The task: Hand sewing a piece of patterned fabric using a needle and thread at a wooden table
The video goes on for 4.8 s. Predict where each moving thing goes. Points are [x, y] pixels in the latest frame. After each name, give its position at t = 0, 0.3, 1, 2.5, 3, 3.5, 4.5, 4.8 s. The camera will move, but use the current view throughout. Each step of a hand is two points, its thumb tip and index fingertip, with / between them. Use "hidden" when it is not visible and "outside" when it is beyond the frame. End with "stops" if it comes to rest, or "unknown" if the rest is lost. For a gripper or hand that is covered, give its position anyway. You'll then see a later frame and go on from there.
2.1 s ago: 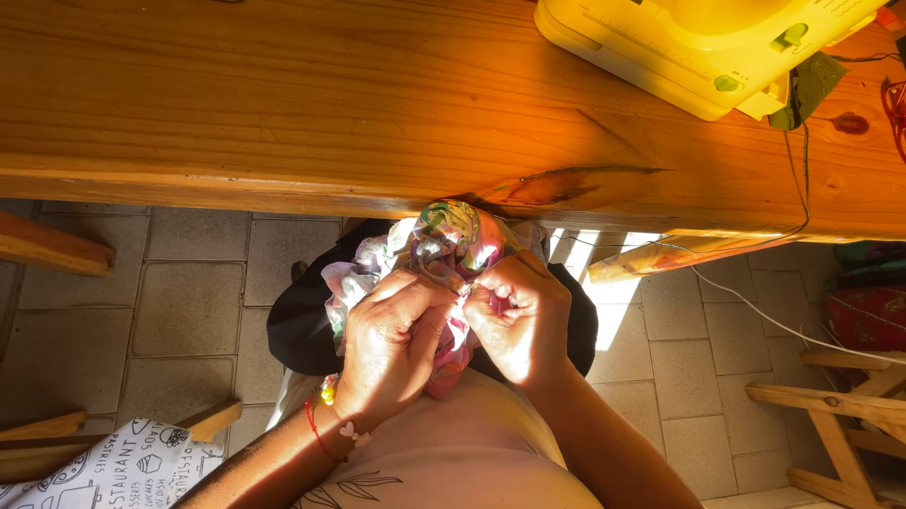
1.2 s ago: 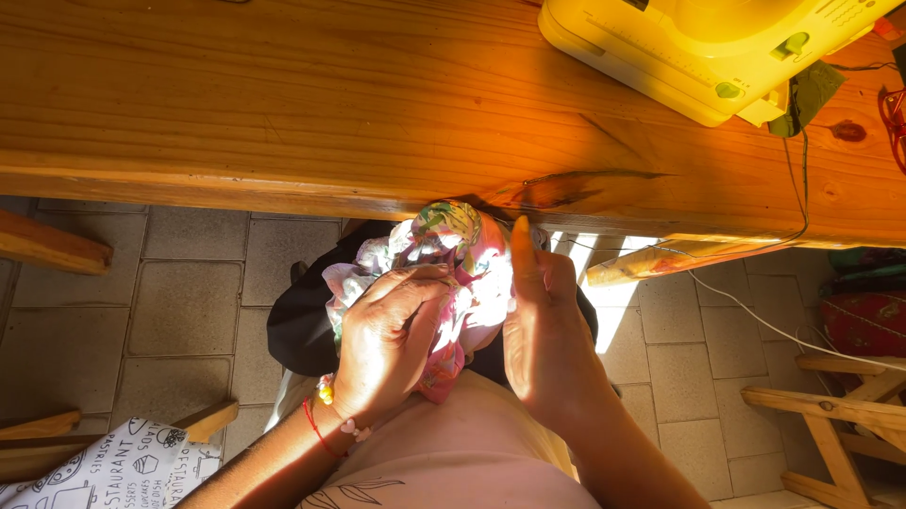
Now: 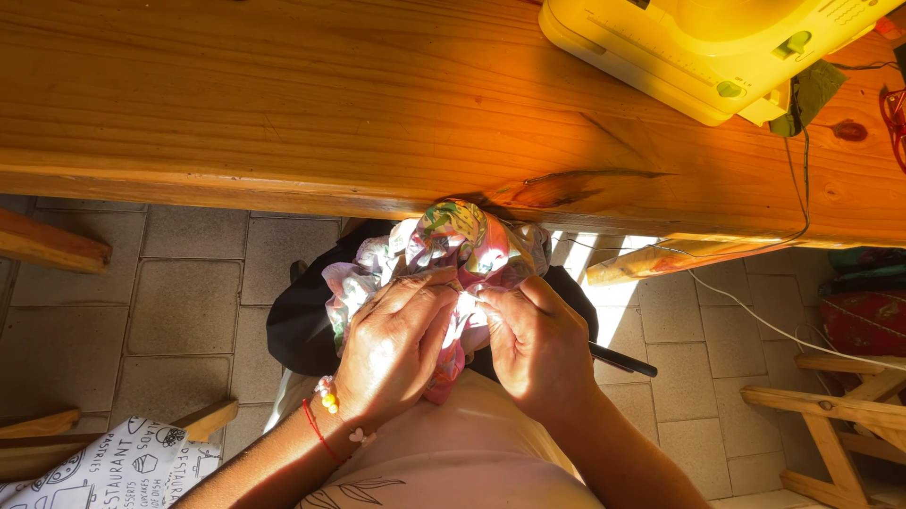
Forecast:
right hand: [488, 306]/[482, 300] [487, 305]/[476, 289] [490, 297]/[488, 272] [480, 296]/[478, 302] [484, 308]/[483, 251] [497, 308]/[489, 301] [489, 312]/[479, 294] [490, 313]/[480, 293]

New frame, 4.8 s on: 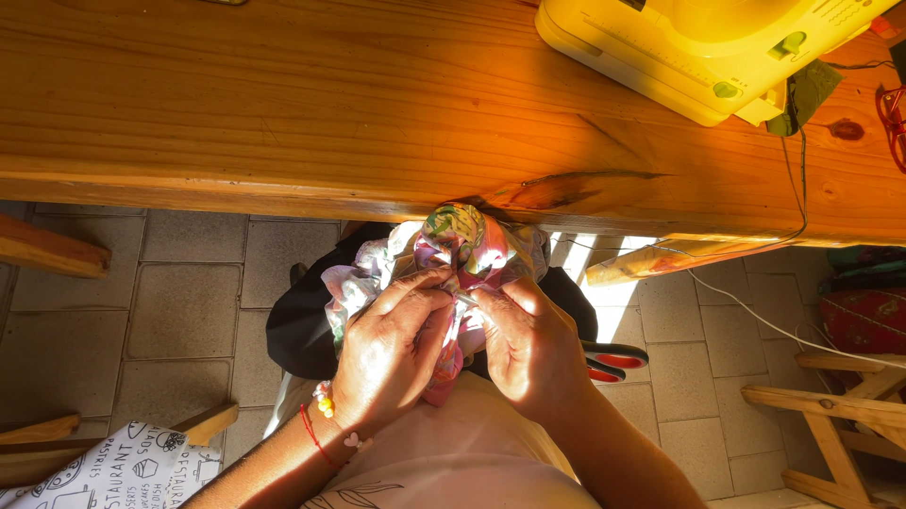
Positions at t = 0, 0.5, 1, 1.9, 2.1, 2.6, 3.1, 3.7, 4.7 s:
right hand: [489, 315]/[478, 295] [483, 313]/[477, 297] [488, 313]/[475, 291] [482, 313]/[476, 300] [485, 311]/[475, 291] [467, 302]/[466, 307] [482, 299]/[475, 303] [475, 296]/[475, 306] [495, 311]/[486, 299]

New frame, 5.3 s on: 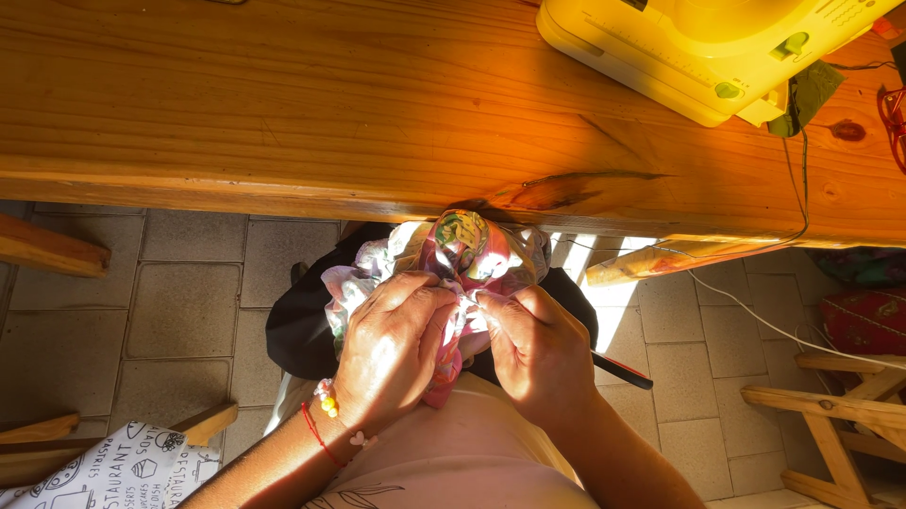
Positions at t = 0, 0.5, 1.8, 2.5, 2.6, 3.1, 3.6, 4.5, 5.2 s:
scissors with black and red handles: [600, 362] [608, 353] hidden [617, 349] [618, 345] [609, 355] [608, 346] [611, 339] [603, 341]
right hand: [491, 316]/[482, 296] [506, 315]/[479, 291] [481, 304]/[479, 294] [527, 308]/[508, 258] [511, 308]/[494, 287] [504, 302]/[497, 301] [501, 304]/[491, 295] [506, 308]/[489, 288] [502, 311]/[492, 301]

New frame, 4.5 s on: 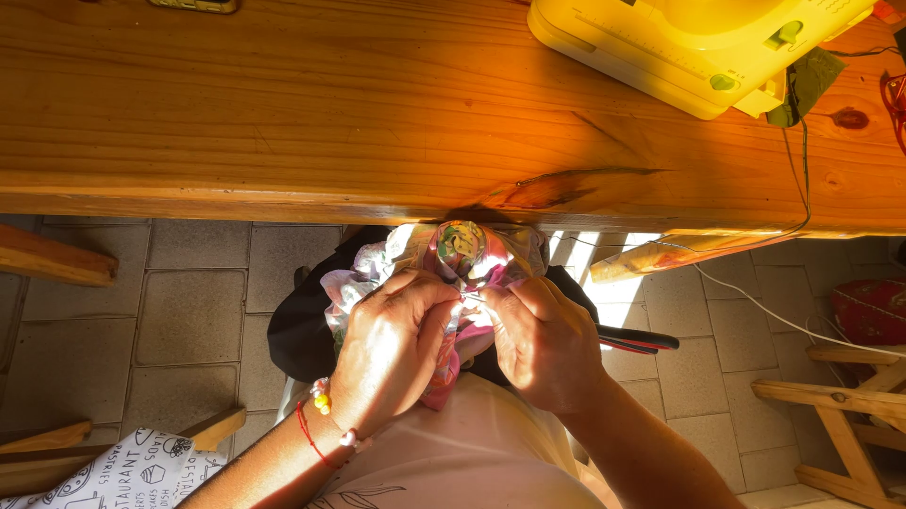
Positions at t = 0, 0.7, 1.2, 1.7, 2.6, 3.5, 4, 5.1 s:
scissors with black and red handles: [607, 336] [599, 339] [605, 349] [603, 349] hidden hidden hidden [600, 362]
left hand: [450, 300]/[458, 302] [445, 300]/[459, 307] [448, 304]/[456, 305] [449, 306]/[457, 302] [440, 302]/[444, 326] [453, 305]/[452, 305] [455, 298]/[459, 305] [448, 293]/[456, 296]
right hand: [502, 308]/[484, 288] [497, 311]/[488, 301] [501, 310]/[493, 302] [500, 310]/[491, 304] [470, 299]/[469, 294] [476, 295]/[480, 292] [479, 295]/[482, 292] [482, 300]/[487, 300]

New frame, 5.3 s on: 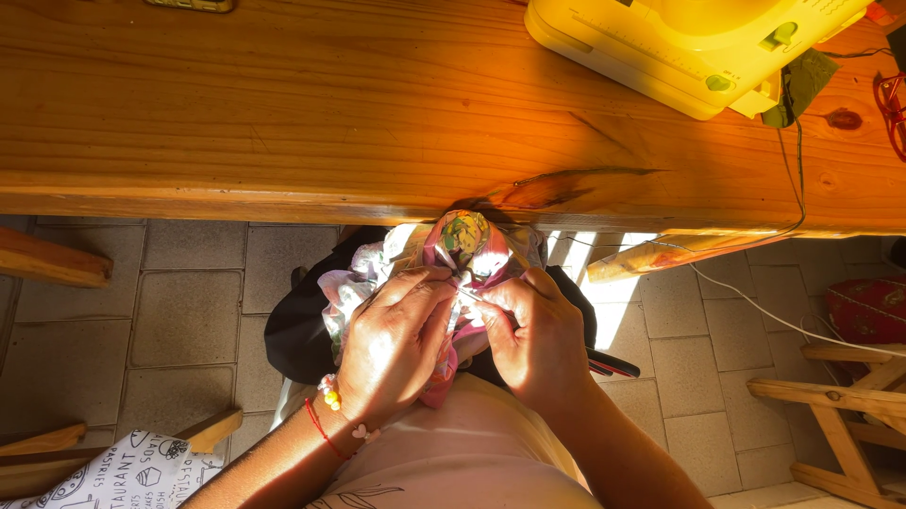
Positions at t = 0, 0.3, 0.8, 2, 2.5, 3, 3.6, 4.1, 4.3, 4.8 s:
scissors with black and red handles: [596, 361] [593, 358] [591, 356] hidden hidden [608, 340] [601, 362] [599, 356] [599, 359] hidden
left hand: [445, 295]/[452, 297] [447, 293]/[452, 298] [449, 301]/[451, 291] [438, 301]/[438, 318] [443, 287]/[443, 303] [445, 290]/[455, 298] [444, 294]/[455, 300] [445, 302]/[457, 293] [446, 300]/[453, 291] [443, 303]/[445, 325]
right hand: [479, 299]/[485, 300] [479, 300]/[480, 295] [494, 306]/[474, 283] [484, 289]/[488, 285] [484, 288]/[487, 286] [505, 306]/[487, 271] [480, 300]/[485, 296] [489, 307]/[479, 285] [494, 305]/[489, 276] [489, 298]/[488, 298]

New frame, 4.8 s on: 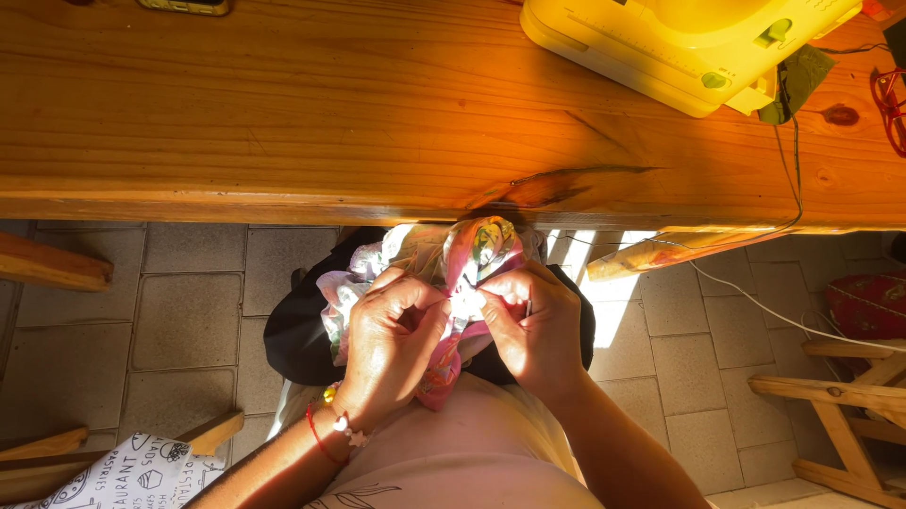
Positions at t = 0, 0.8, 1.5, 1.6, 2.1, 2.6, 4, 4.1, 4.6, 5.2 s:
left hand: [441, 303]/[442, 325] [436, 311]/[433, 307] [439, 313]/[446, 306] [453, 323]/[455, 307] [440, 294]/[435, 308] [416, 300]/[418, 317] [429, 306]/[424, 317] [426, 312]/[422, 322] [430, 310]/[427, 328] [434, 308]/[428, 329]
right hand: [486, 297]/[485, 298] [471, 301]/[467, 287] [453, 320]/[469, 327] [467, 313]/[467, 320] [469, 301]/[460, 302] [478, 286]/[467, 285] [479, 305]/[476, 314] [468, 302]/[462, 305] [449, 308]/[451, 297] [505, 279]/[499, 292]

